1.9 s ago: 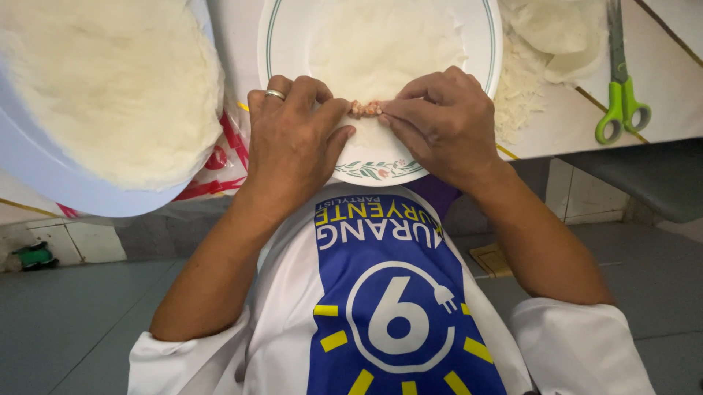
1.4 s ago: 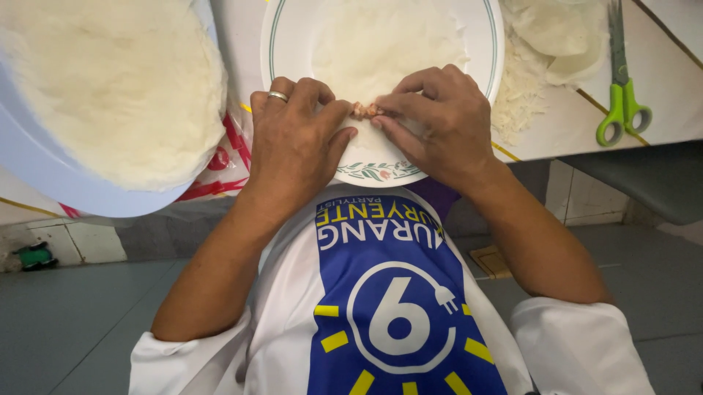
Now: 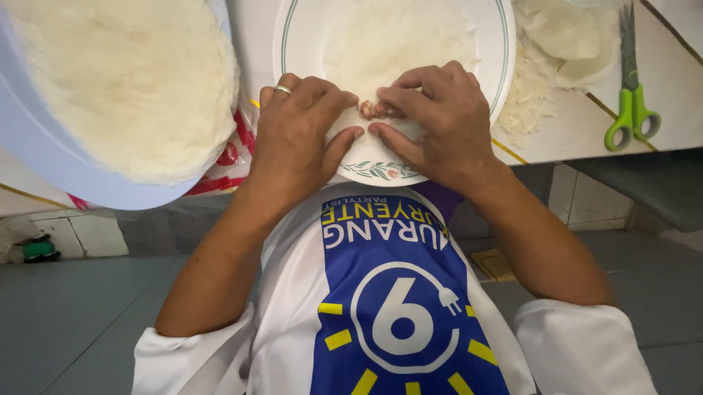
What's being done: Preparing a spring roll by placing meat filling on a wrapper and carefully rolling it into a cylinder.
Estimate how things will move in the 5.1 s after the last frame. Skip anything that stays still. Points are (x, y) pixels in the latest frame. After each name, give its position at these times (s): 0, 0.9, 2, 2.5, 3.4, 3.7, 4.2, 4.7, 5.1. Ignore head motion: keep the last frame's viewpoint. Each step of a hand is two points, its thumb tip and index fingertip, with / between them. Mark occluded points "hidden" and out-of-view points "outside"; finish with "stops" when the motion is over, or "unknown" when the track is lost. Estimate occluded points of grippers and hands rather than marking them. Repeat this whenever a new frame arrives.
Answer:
right hand: (371, 120)/(384, 96) (386, 125)/(395, 86) (382, 114)/(391, 98) (402, 119)/(413, 86) (411, 121)/(422, 90) (408, 108)/(413, 98) (418, 116)/(429, 78) (422, 109)/(426, 80) (400, 110)/(407, 106)

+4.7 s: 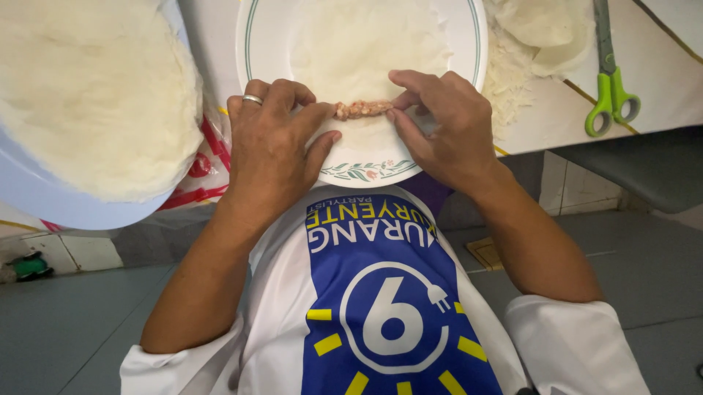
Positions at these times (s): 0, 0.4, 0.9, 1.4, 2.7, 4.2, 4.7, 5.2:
right hand: (394, 108)/(394, 79) (371, 112)/(376, 107) (358, 106)/(362, 106) (340, 110)/(345, 111) (358, 110)/(363, 103) (370, 115)/(373, 89) (356, 118)/(356, 94) (381, 128)/(387, 85)

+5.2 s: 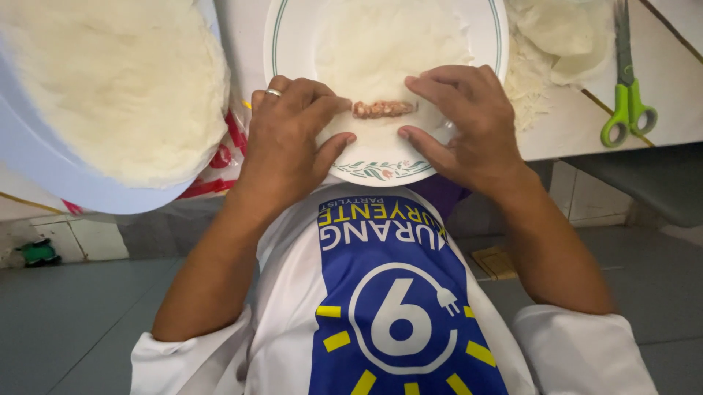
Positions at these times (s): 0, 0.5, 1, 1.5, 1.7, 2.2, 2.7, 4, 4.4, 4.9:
left hand: (351, 134)/(346, 104) (344, 128)/(343, 110) (343, 140)/(342, 119) (348, 143)/(345, 123) (358, 153)/(352, 132) (370, 132)/(372, 132) (372, 116)/(371, 117) (358, 98)/(363, 84) (366, 101)/(375, 102) (372, 115)/(370, 108)
right hand: (402, 126)/(411, 83) (376, 126)/(388, 95) (412, 166)/(424, 125) (408, 132)/(409, 119) (408, 129)/(409, 124) (415, 129)/(410, 112) (419, 119)/(423, 99) (383, 112)/(385, 95) (382, 109)/(381, 97) (386, 113)/(382, 101)

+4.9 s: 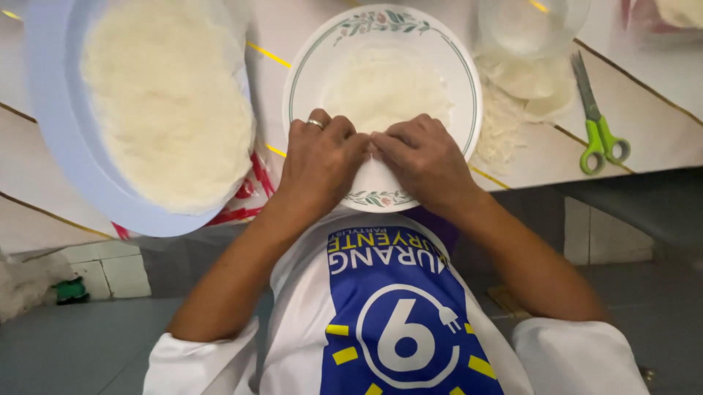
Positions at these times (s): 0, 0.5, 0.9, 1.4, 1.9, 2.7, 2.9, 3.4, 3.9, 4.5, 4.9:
thin white spring roll wrapper: (384, 97) (385, 100) (386, 102) (385, 102) (387, 102) (390, 101) (390, 100) (384, 102) (373, 103) (370, 103) (366, 104)
left hand: (367, 150)/(365, 144) (369, 143)/(365, 146) (368, 143)/(364, 141) (369, 139)/(363, 148) (379, 150)/(368, 147) (373, 142)/(388, 136) (372, 143)/(387, 138) (368, 144)/(388, 139) (370, 142)/(382, 144) (371, 143)/(381, 144) (375, 143)/(389, 137)
right hand: (378, 147)/(374, 138) (386, 155)/(386, 132) (389, 150)/(393, 137) (389, 151)/(392, 135) (406, 160)/(409, 125) (430, 99)/(426, 78) (421, 119)/(437, 72) (425, 122)/(424, 85) (408, 137)/(407, 111) (407, 138)/(406, 108) (395, 139)/(402, 92)

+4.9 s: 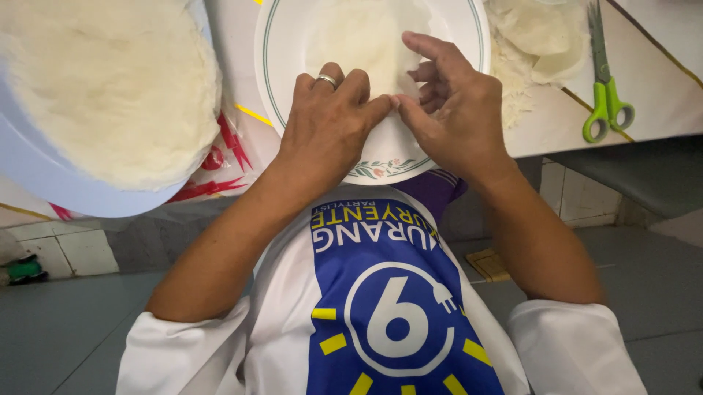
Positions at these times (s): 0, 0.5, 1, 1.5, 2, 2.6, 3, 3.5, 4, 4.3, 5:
left hand: (371, 104)/(387, 97) (370, 102)/(368, 109) (357, 110)/(387, 78) (357, 109)/(381, 99) (355, 109)/(382, 97) (359, 109)/(381, 101) (360, 110)/(383, 100) (360, 108)/(380, 101) (353, 130)/(372, 99) (331, 117)/(341, 93) (324, 103)/(335, 103)
right hand: (396, 99)/(408, 38) (389, 120)/(406, 37) (401, 105)/(392, 62) (422, 50)/(394, 22) (414, 17)/(400, 5) (392, 63)/(395, 51) (383, 39)/(384, 22) (400, 85)/(389, 72) (377, 121)/(377, 85) (365, 124)/(368, 97) (365, 105)/(357, 94)

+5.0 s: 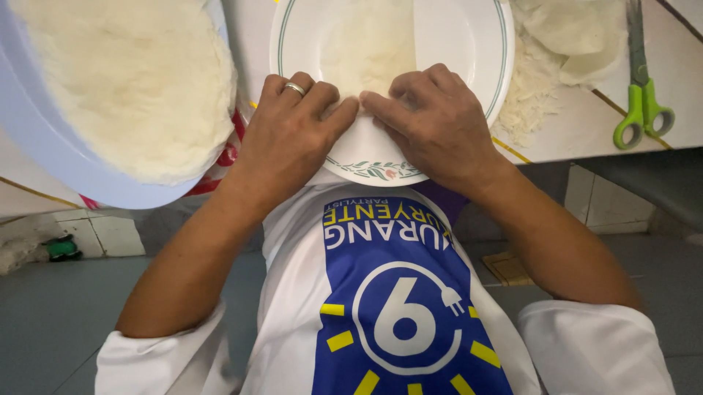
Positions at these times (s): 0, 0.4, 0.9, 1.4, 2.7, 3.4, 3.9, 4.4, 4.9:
thin white spring roll wrapper: (370, 56) (371, 56) (375, 57) (381, 55) (385, 52) stops
left hand: (334, 102)/(345, 102) (337, 102)/(342, 107) (333, 105)/(335, 109) (351, 115)/(368, 98) (369, 117)/(360, 62) (370, 124)/(387, 93) (370, 120)/(387, 99) (368, 129)/(374, 98) (375, 141)/(380, 103)
right hand: (376, 105)/(367, 93) (380, 104)/(371, 94) (381, 106)/(376, 96) (390, 106)/(378, 95) (384, 142)/(373, 84) (400, 110)/(383, 63) (379, 69)/(390, 68) (377, 67)/(391, 80) (380, 67)/(392, 62)

